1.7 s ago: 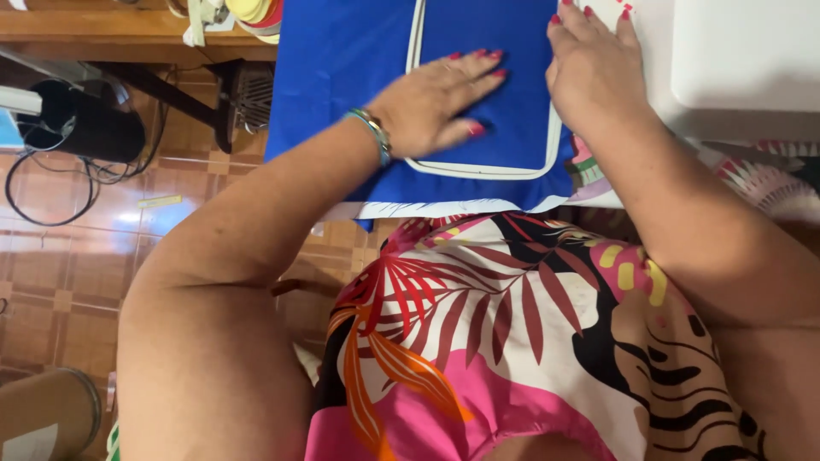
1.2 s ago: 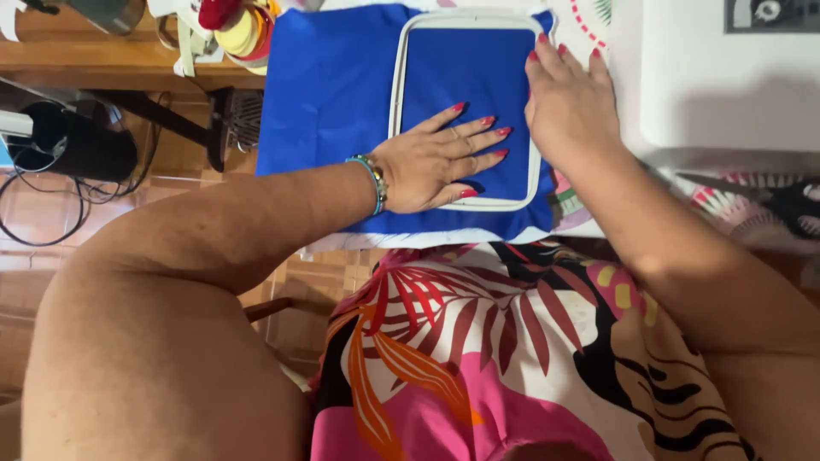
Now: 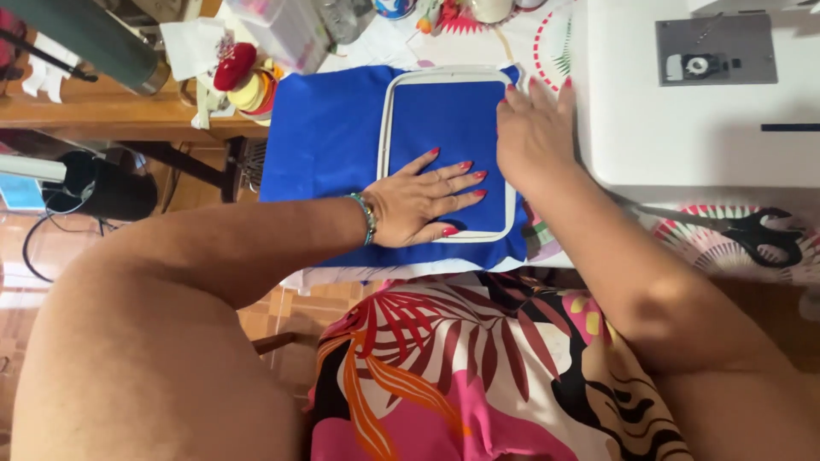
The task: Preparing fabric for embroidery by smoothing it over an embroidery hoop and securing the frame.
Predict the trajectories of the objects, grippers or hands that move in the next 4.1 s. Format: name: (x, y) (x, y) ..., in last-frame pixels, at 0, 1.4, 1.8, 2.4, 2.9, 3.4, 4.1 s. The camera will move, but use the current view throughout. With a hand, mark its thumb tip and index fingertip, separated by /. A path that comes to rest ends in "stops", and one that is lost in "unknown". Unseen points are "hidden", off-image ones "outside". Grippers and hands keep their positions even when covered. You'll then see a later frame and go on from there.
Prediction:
white embroidery hoop: (448, 155) (453, 159) (457, 156) (453, 150) (457, 167) stops
blue fabric with white backing: (395, 169) (398, 171) (397, 179) stops
left hand: (452, 229)/(481, 195) (456, 220)/(488, 190) (456, 225)/(485, 217) (406, 275)/(415, 283) (408, 259)/(417, 265) (406, 262)/(420, 277) (403, 266)/(423, 277)
right hand: (502, 125)/(502, 99) (434, 113)/(430, 77) (397, 177)/(370, 157) (385, 193)/(367, 159) (387, 208)/(368, 173) stops

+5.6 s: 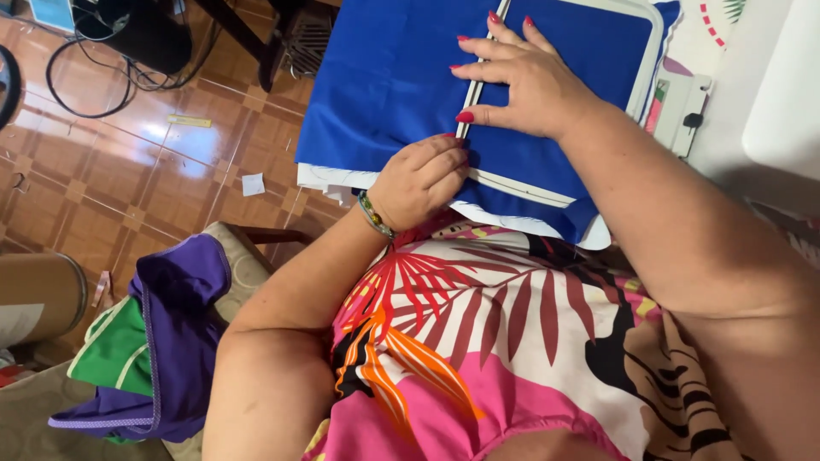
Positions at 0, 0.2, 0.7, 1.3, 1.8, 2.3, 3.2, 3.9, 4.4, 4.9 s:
white embroidery hoop: (557, 92) (561, 86) (558, 88) (553, 87) (546, 102) (539, 90) stops
blue fabric with white backing: (480, 100) (483, 94) (477, 92) (473, 90) (468, 98) (465, 92) stops
gray hoop clip: hidden hidden hidden hidden hidden hidden hidden hidden (465, 37) (449, 30)
left hand: (472, 169)/(462, 172) (469, 175)/(473, 167) (469, 176)/(467, 170) (468, 184)/(489, 169) (486, 205)/(497, 190) (473, 192)/(482, 181) (522, 109)/(502, 24) (460, 75)/(455, 47) (464, 99)/(453, 45) (463, 98)/(451, 45)
right hand: (465, 115)/(452, 71) (466, 117)/(453, 72) (463, 119)/(450, 72) (497, 114)/(479, 77) (555, 227)/(544, 200) (549, 211)/(542, 200) (670, 204)/(691, 178) (625, 181)/(628, 136) (484, 34)/(471, 30) (448, 30)/(450, 27)

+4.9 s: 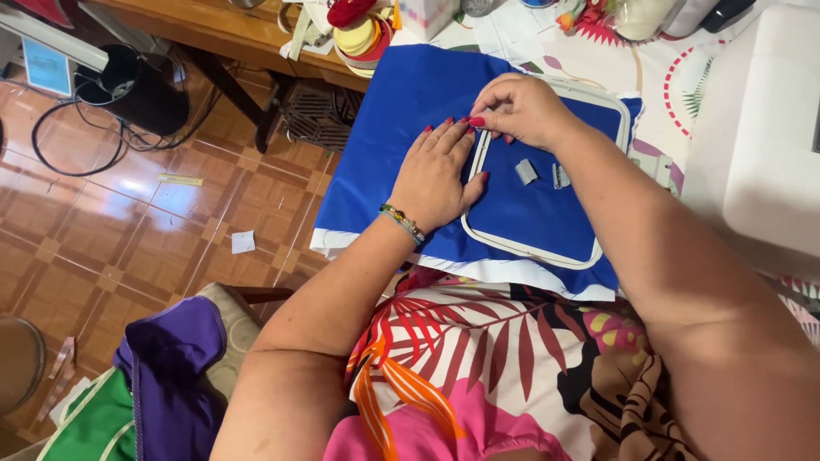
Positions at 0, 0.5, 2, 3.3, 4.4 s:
white embroidery hoop: (546, 170) (546, 170) (546, 170) (538, 168) (491, 162)
blue fabric with white backing: (477, 166) (477, 166) (477, 166) (473, 169) (447, 157)
gray hoop clip: (479, 123) (479, 123) (486, 134) (492, 127) (458, 116)
gray hoop clip: (527, 170) (527, 170) (525, 190) (474, 168) (431, 152)
gray hoop clip: (561, 175) hidden hidden (573, 174) (588, 180)
left hand: (486, 176)/(473, 132) (488, 174)/(465, 126) (481, 214)/(465, 179) (460, 205)/(462, 170) (550, 222)/(546, 215)
right hand: (472, 120)/(473, 118) (490, 114)/(466, 115) (524, 191)/(518, 173) (575, 159)/(572, 137) (595, 183)/(575, 170)

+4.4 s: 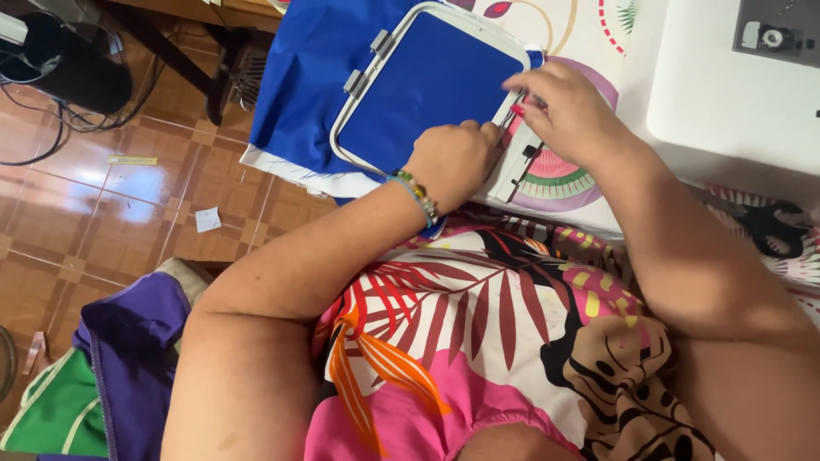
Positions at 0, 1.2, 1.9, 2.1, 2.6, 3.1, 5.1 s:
white embroidery hoop: (433, 100) (432, 103) (434, 105) (433, 105) (445, 96) (471, 91) (473, 89)
blue fabric with white backing: (384, 96) (385, 101) (389, 96) (389, 100) (397, 94) (407, 101) (407, 93)
gray hoop clip: (382, 44) (378, 41) (380, 42) (379, 42) (389, 37) (411, 39) (422, 19)
gray hoop clip: (355, 83) (353, 83) (356, 85) (356, 85) (370, 82) (396, 84) (406, 68)
gray hoop clip: (519, 102) (501, 129) (506, 120) (507, 113) (522, 96) (551, 82) (562, 71)
left hand: (487, 151)/(483, 145) (478, 188)/(483, 155) (474, 225)/(477, 160) (438, 247)/(456, 174) (458, 197)/(480, 175) (501, 213)/(525, 176) outside
right hand: (526, 106)/(506, 94) (523, 133)/(498, 122) (513, 124)/(507, 129) (498, 179)/(477, 163) (564, 162)/(572, 176) (698, 329)/(643, 316) (472, 133)/(453, 119)

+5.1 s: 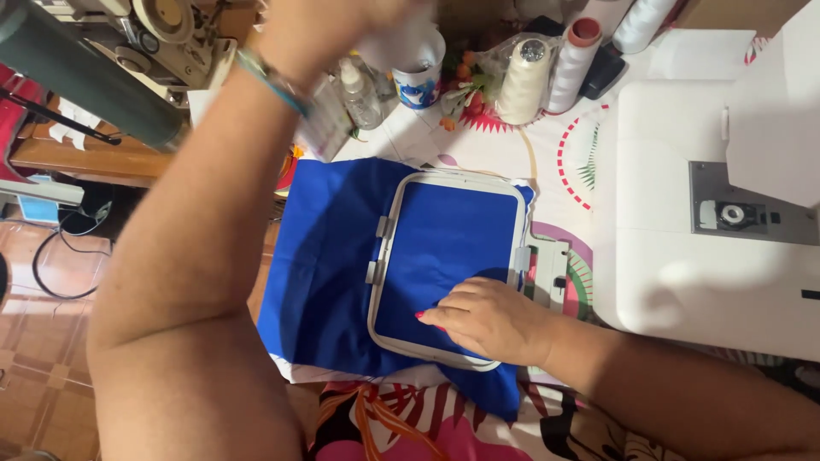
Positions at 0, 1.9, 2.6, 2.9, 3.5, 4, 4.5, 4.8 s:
clear plastic jar: hidden (392, 58) (445, 275) (450, 265) (463, 247) (475, 245) (465, 240) (465, 240)
yellow jar lid: hidden (347, 26) (400, 242) (385, 252) (375, 254) (393, 246) (387, 287) (385, 306)
white mug holding tools and papers: (404, 38) (531, 144) stops
small pink bobbin: hidden hidden hidden hidden (454, 310) (454, 310) (480, 348) (464, 322)
left hand: (402, 5)/(356, 8) (361, 28)/(331, 24) (409, 243)/(428, 227) (392, 254)/(400, 239) (383, 255)/(392, 243) (417, 251)/(402, 218) (399, 328)/(387, 300) (396, 316)/(382, 295)
right hand: (442, 325)/(421, 316) (440, 296)/(449, 236) (448, 304)/(457, 233) (480, 275)/(439, 242) (473, 271)/(466, 216) (463, 274)/(482, 206) (469, 363)/(471, 343) (473, 314)/(463, 313)

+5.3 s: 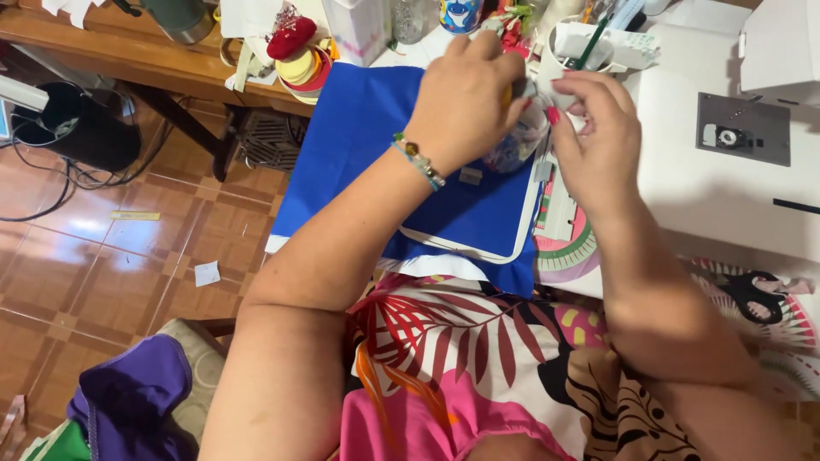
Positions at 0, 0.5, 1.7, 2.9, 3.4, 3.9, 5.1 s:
clear plastic jar: (516, 132) (523, 131) (539, 154) hidden hidden outside outside
yellow jar lid: (507, 93) (515, 90) (527, 125) hidden hidden outside outside
left hand: (527, 103)/(508, 78) (546, 90)/(522, 64) (541, 155)/(548, 83) unknown
right hand: (567, 117)/(556, 87) (491, 156)/(531, 112) (508, 186)/(541, 118) (512, 177)/(534, 119) (511, 180)/(517, 136) (507, 186)/(502, 154) (502, 193)/(494, 175)

